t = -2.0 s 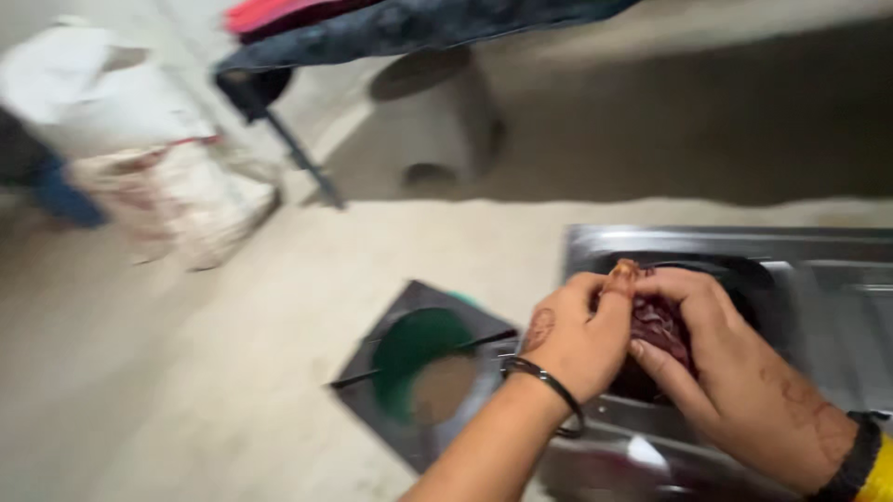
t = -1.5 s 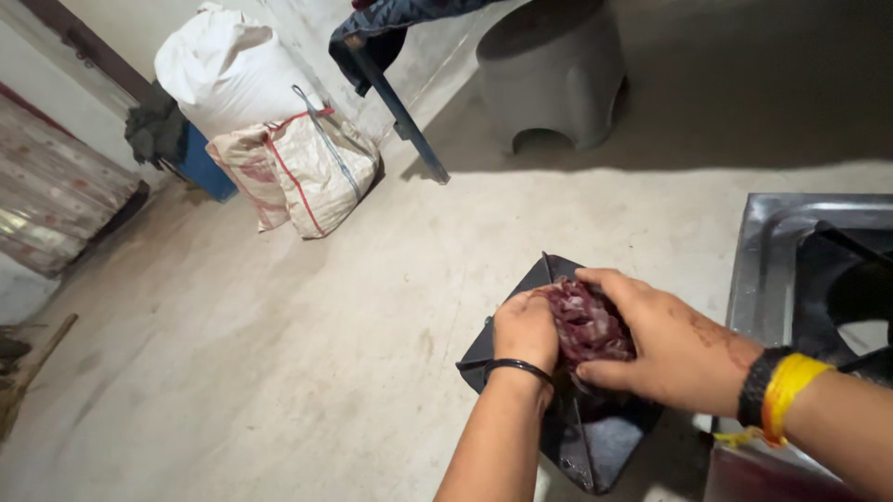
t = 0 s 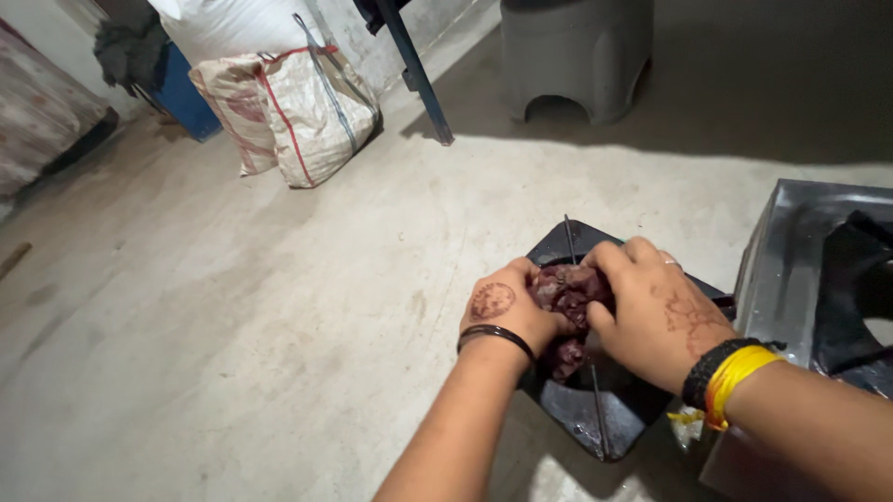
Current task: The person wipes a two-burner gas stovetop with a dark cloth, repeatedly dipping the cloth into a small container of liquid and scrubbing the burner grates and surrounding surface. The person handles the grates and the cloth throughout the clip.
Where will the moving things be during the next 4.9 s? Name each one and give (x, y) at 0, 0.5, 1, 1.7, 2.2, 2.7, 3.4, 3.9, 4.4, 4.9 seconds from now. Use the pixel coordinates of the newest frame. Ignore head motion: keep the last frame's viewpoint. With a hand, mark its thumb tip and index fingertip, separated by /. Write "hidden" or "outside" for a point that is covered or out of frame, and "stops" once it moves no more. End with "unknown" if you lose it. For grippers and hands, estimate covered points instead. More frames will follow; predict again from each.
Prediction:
maroon patterned cloth: (567, 304) (580, 307) (604, 328) (620, 334) (623, 374) (611, 365) (599, 311) (598, 310) (587, 293) (578, 254)
left hand: (568, 325)/(542, 288) (568, 329)/(556, 289) (577, 309)/(568, 294) (619, 343)/(603, 326) (618, 346)/(581, 302) (618, 348)/(587, 318) (614, 326)/(588, 315) (598, 284)/(578, 285) (572, 252)/(580, 264) (534, 203)/(550, 203)
right hand: (591, 306)/(592, 264) (605, 333)/(600, 299) (616, 344)/(610, 292) (630, 347)/(630, 316) (634, 352)/(631, 329) (621, 349)/(622, 331) (632, 346)/(616, 301) (627, 291)/(612, 259) (634, 305)/(619, 276) (639, 207)/(563, 267)

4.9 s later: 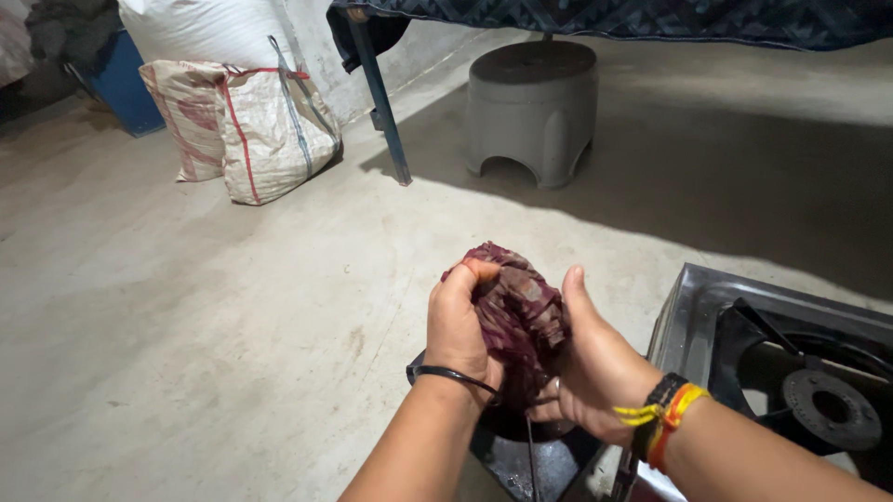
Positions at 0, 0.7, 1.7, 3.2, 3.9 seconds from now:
maroon patterned cloth: (516, 314) (533, 309) (531, 332) (544, 345) (538, 357)
left hand: (484, 264)/(498, 266) (480, 282)/(507, 274) (525, 287)/(491, 284) (519, 285)/(532, 285) (476, 264)/(523, 298)
right hand: (572, 279)/(502, 323) (535, 228)/(506, 258) (545, 309)/(526, 315) (545, 266)/(486, 317) (496, 276)/(484, 317)

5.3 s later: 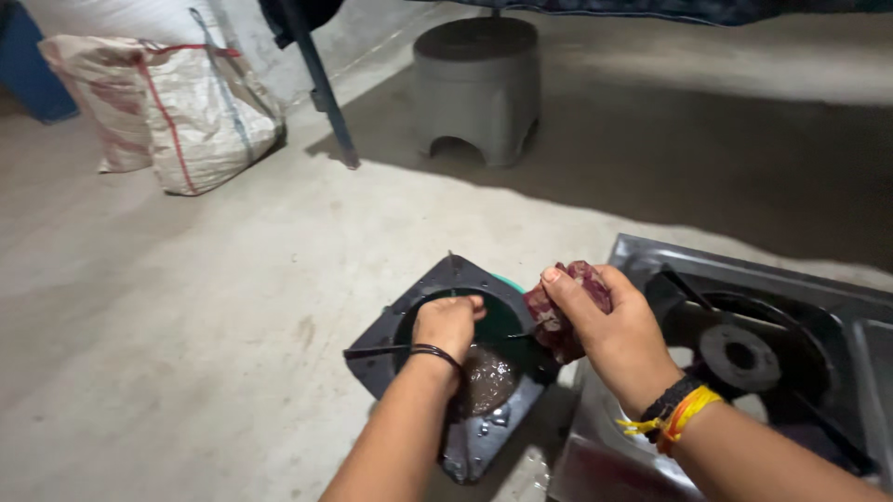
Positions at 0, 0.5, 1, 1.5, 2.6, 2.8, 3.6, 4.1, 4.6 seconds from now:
maroon patterned cloth: (564, 310) (610, 384) (594, 397) (593, 398) (588, 400) (589, 400) (683, 396) outside outside
round dark metal burner head: hidden hidden hidden hidden hidden hidden (514, 302) (862, 336) outside
left hand: (468, 297)/(482, 301) (474, 336)/(462, 342) (458, 371)/(446, 372) (463, 372)/(452, 372) (451, 350)/(436, 337) (467, 347)/(440, 339) (496, 288)/(499, 296) (879, 323)/(865, 328) outside
right hand: (555, 278)/(552, 292) (586, 377)/(595, 375) (570, 395)/(586, 388) (567, 397)/(586, 387) (564, 398)/(574, 389) (563, 397)/(574, 387) (658, 390)/(655, 377) outside outside

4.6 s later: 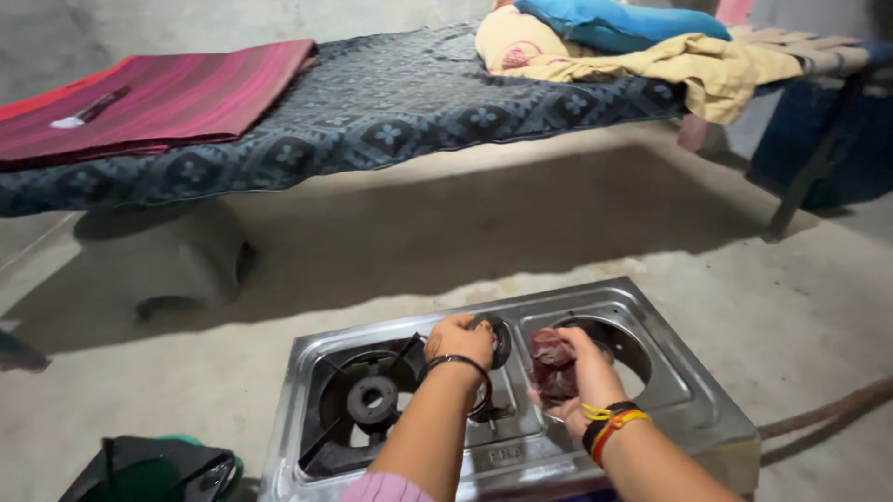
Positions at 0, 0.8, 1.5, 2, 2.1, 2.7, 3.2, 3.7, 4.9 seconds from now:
maroon patterned cloth: (554, 365) (531, 435) (597, 396) (616, 387) (627, 392) (631, 401) (620, 409) (614, 424) (554, 383)
round dark metal burner head: (487, 342) (444, 371) (557, 387) (580, 393) (581, 389) (583, 386) (580, 383) (587, 393) (528, 352)
left hand: (488, 321)/(484, 324) (443, 357)/(444, 356) (558, 390)/(558, 386) (593, 396)/(597, 388) (590, 395)/(593, 385) (589, 391)/(594, 384) (588, 390)/(591, 382) (592, 404)/(584, 395) (541, 344)/(530, 344)
right hand: (564, 326)/(547, 333) (520, 395)/(523, 396) (597, 356)/(596, 356) (602, 388)/(601, 366) (608, 382)/(606, 362) (609, 370)/(612, 364) (602, 364)/(607, 362) (604, 376)/(608, 373) (541, 334)/(546, 330)

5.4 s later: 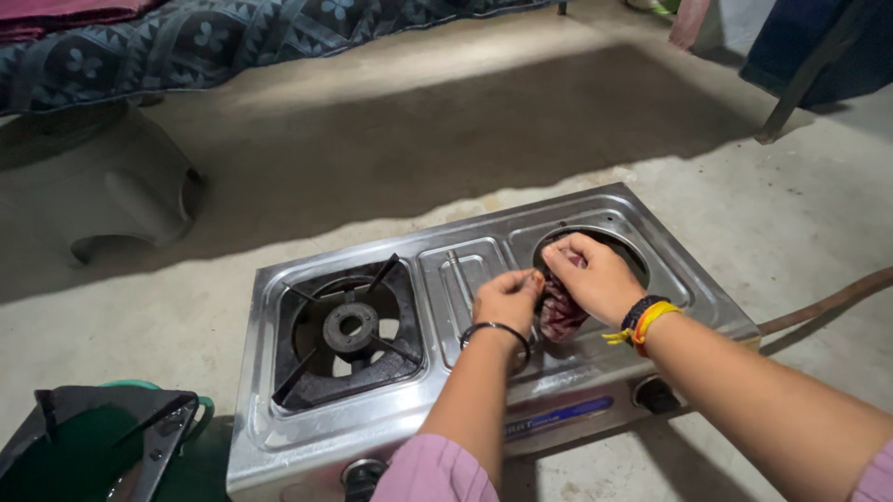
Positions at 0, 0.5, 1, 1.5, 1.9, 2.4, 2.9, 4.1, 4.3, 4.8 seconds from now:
maroon patterned cloth: (561, 303) (579, 327) (586, 335) (582, 329) (566, 308) (591, 310) (582, 265) (586, 308) (579, 302) (587, 305)
round dark metal burner head: (537, 283) (556, 285) (557, 301) (557, 297) (565, 283) (575, 264) (561, 267) (559, 276) (552, 280) (567, 286)
left hand: (539, 276)/(534, 275) (551, 286)/(551, 284) (560, 302)/(563, 297) (557, 292)/(563, 289) (557, 283)/(566, 280) (566, 266)/(577, 264) (564, 257)/(576, 255) (555, 281)/(555, 273) (551, 280)/(552, 275) (564, 285)/(566, 277)
right hand: (547, 260)/(548, 263) (570, 278)/(566, 275) (570, 280)/(568, 278) (565, 276)/(563, 270) (555, 268)/(553, 267) (600, 242)/(588, 248) (566, 254)/(572, 240) (572, 262)/(563, 249) (566, 271)/(559, 260) (576, 268)/(571, 254)

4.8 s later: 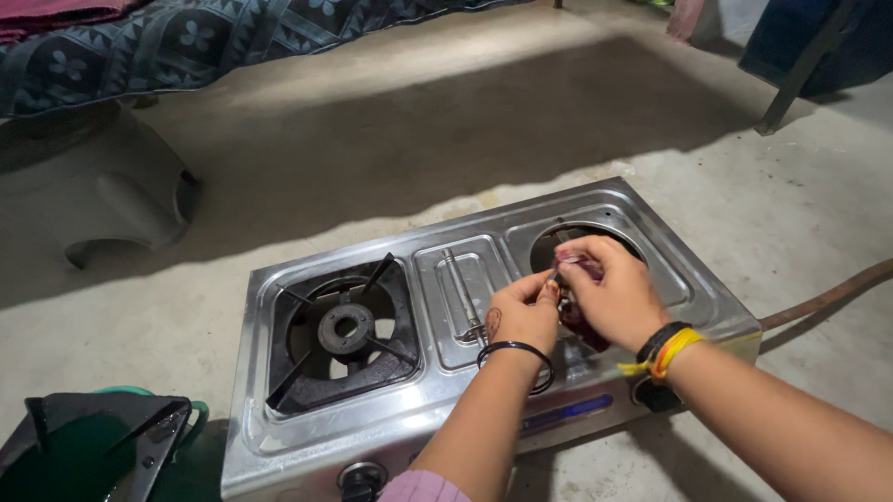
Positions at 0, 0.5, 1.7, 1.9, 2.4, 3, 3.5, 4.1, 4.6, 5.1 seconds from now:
maroon patterned cloth: (576, 303) (586, 307) (585, 307) (570, 297) (582, 311) (585, 312) (580, 315) (573, 320) (584, 327) (575, 313)
round dark metal burner head: (557, 283) (561, 281) (563, 278) (547, 280) (548, 283) (548, 277) (543, 290) (532, 285) (552, 288) (551, 285)
left hand: (554, 283)/(556, 275) (552, 288)/(559, 280) (555, 283)/(561, 276) (548, 278)/(546, 281) (555, 284)/(547, 283) (558, 278)/(558, 272) (554, 289)/(553, 284) (548, 265)/(558, 280) stops
right hand: (565, 265)/(560, 251) (576, 261)/(571, 253) (579, 259)/(578, 251) (565, 269)/(563, 261) (569, 268)/(565, 259) (574, 264)/(568, 260) (572, 274)/(565, 266) (566, 277)/(560, 263) (568, 273)/(565, 266) (570, 266)/(566, 257)

